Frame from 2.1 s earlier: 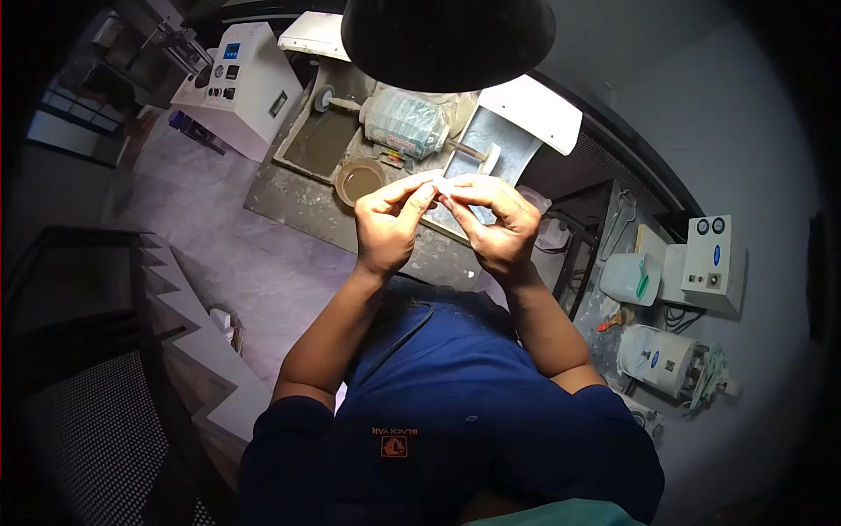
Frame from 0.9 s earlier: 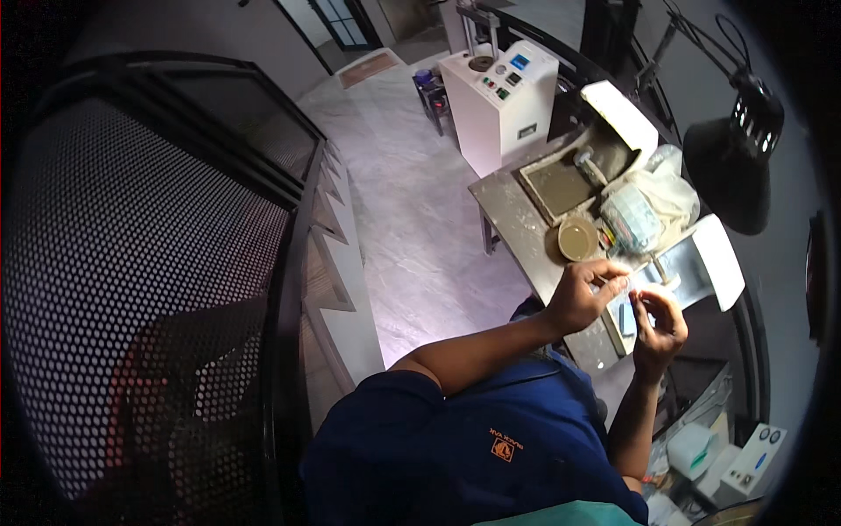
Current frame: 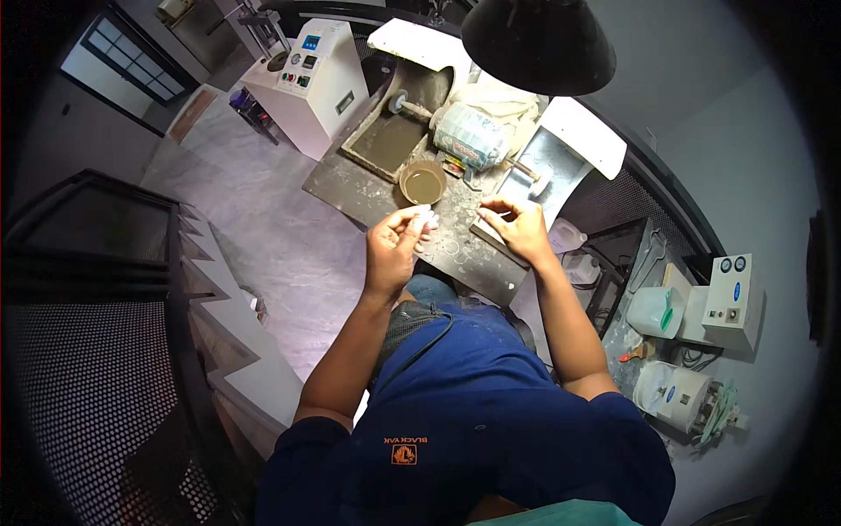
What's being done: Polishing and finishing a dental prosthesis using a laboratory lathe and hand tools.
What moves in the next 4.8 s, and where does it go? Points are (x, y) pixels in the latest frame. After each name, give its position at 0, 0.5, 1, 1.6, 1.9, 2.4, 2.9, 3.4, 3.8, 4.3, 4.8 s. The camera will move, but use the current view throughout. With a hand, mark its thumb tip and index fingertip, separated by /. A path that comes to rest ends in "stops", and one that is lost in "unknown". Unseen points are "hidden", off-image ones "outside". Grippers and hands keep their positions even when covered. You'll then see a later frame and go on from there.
small pink dental prosthesis: (428, 218) (412, 208) (442, 209) (445, 210) (446, 209) (451, 208) (478, 207) (505, 211) (527, 215) (531, 214) (533, 207)
left hand: (421, 216)/(429, 209) (403, 207)/(405, 199) (431, 210)/(424, 186) (446, 220)/(438, 201) (446, 218)/(441, 201) (451, 220)/(444, 202) (475, 215)/(471, 203) (500, 204)/(500, 206) (524, 209)/(524, 211) (524, 224)/(522, 219) (528, 203)/(532, 204)
right hand: (483, 214)/(486, 206) (459, 221)/(455, 209) (455, 214)/(446, 201) (459, 211)/(452, 208) (458, 208)/(452, 207) (466, 208)/(460, 206) (478, 214)/(480, 202) (510, 216)/(512, 205) (529, 217)/(531, 212) (535, 212)/(536, 212) (536, 207)/(539, 204)

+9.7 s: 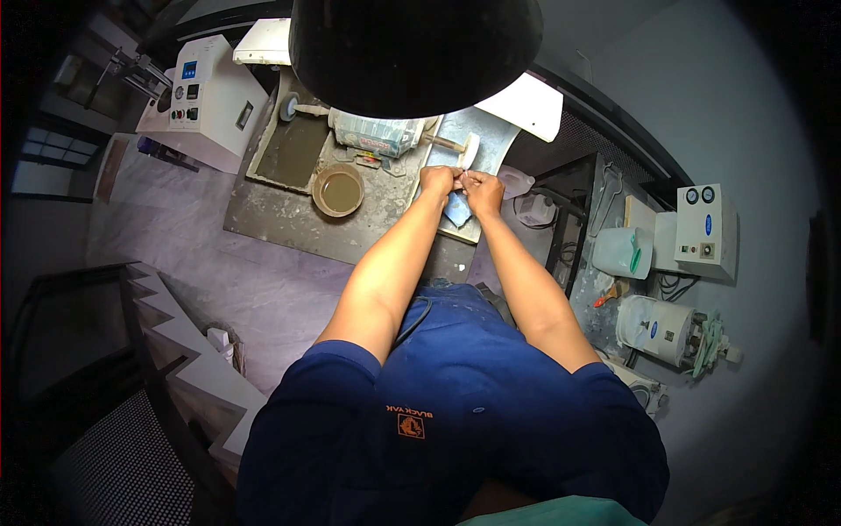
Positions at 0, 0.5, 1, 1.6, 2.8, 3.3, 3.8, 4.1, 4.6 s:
small pink dental prosthesis: (463, 172) (464, 172) (461, 174) (464, 174) (384, 168) (381, 167) stops
left hand: (459, 169)/(461, 170) (459, 169)/(462, 169) (457, 168)/(459, 170) (459, 169)/(461, 170) (365, 177)/(379, 164) (357, 177)/(370, 158) (356, 180)/(366, 164) stops
right hand: (463, 175)/(467, 174) (464, 176)/(470, 171) (461, 174)/(463, 175) (462, 175)/(465, 174) (460, 224)/(465, 215) stops

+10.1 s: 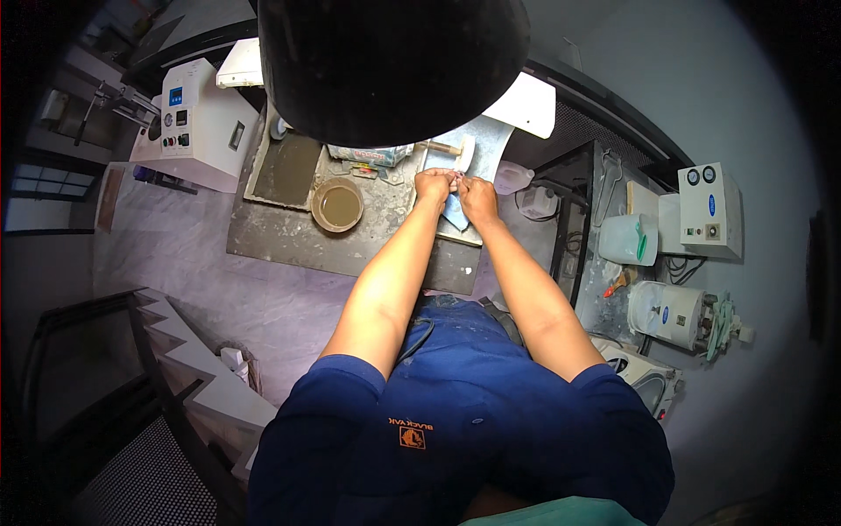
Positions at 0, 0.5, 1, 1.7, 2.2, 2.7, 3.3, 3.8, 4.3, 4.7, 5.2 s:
small pink dental prosthesis: (459, 176) (455, 177) (464, 178) (433, 180) (382, 186) (402, 196) (408, 200) (411, 203) stops
left hand: (452, 171)/(454, 172) (447, 175)/(448, 171) (456, 174)/(458, 172) (426, 178)/(427, 173) (373, 189)/(375, 182) (384, 194)/(388, 190) (388, 201)/(394, 195) (394, 203)/(403, 196) stops
right hand: (461, 180)/(463, 185) (459, 179)/(461, 180) (467, 183)/(469, 187) (446, 188)/(445, 182) (405, 188)/(398, 179) (412, 200)/(407, 195) (418, 203)/(411, 198) (425, 201)/(416, 200) stops

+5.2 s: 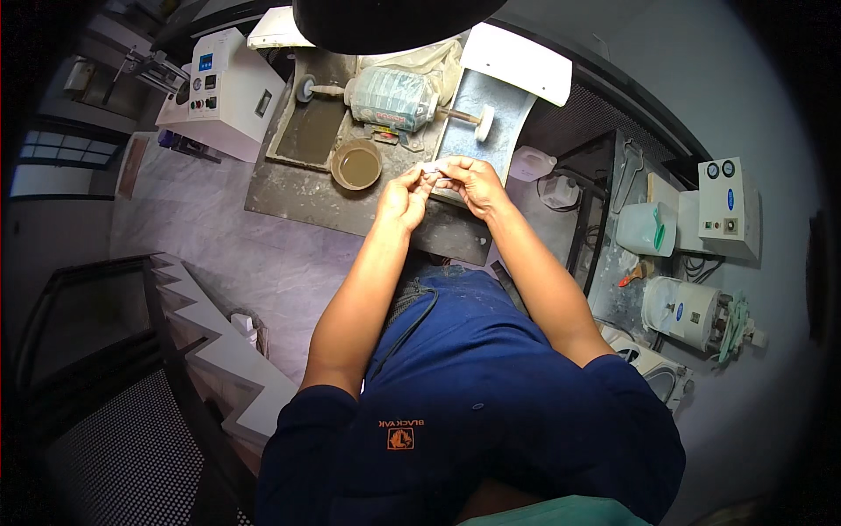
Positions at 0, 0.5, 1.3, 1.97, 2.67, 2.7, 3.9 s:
small pink dental prosthesis: (431, 167) (431, 166) (433, 167) (433, 165) (430, 167) (430, 167) (480, 148)
left hand: (415, 167)/(423, 161) (414, 167)/(422, 161) (417, 166)/(425, 161) (419, 164)/(427, 161) (415, 166)/(420, 165) (414, 166)/(420, 165) (470, 146)/(473, 144)
right hand: (444, 165)/(438, 165) (445, 164)/(438, 164) (448, 163)/(440, 165) (450, 163)/(442, 164) (448, 165)/(440, 166) (448, 165)/(440, 166) (485, 149)/(483, 149)

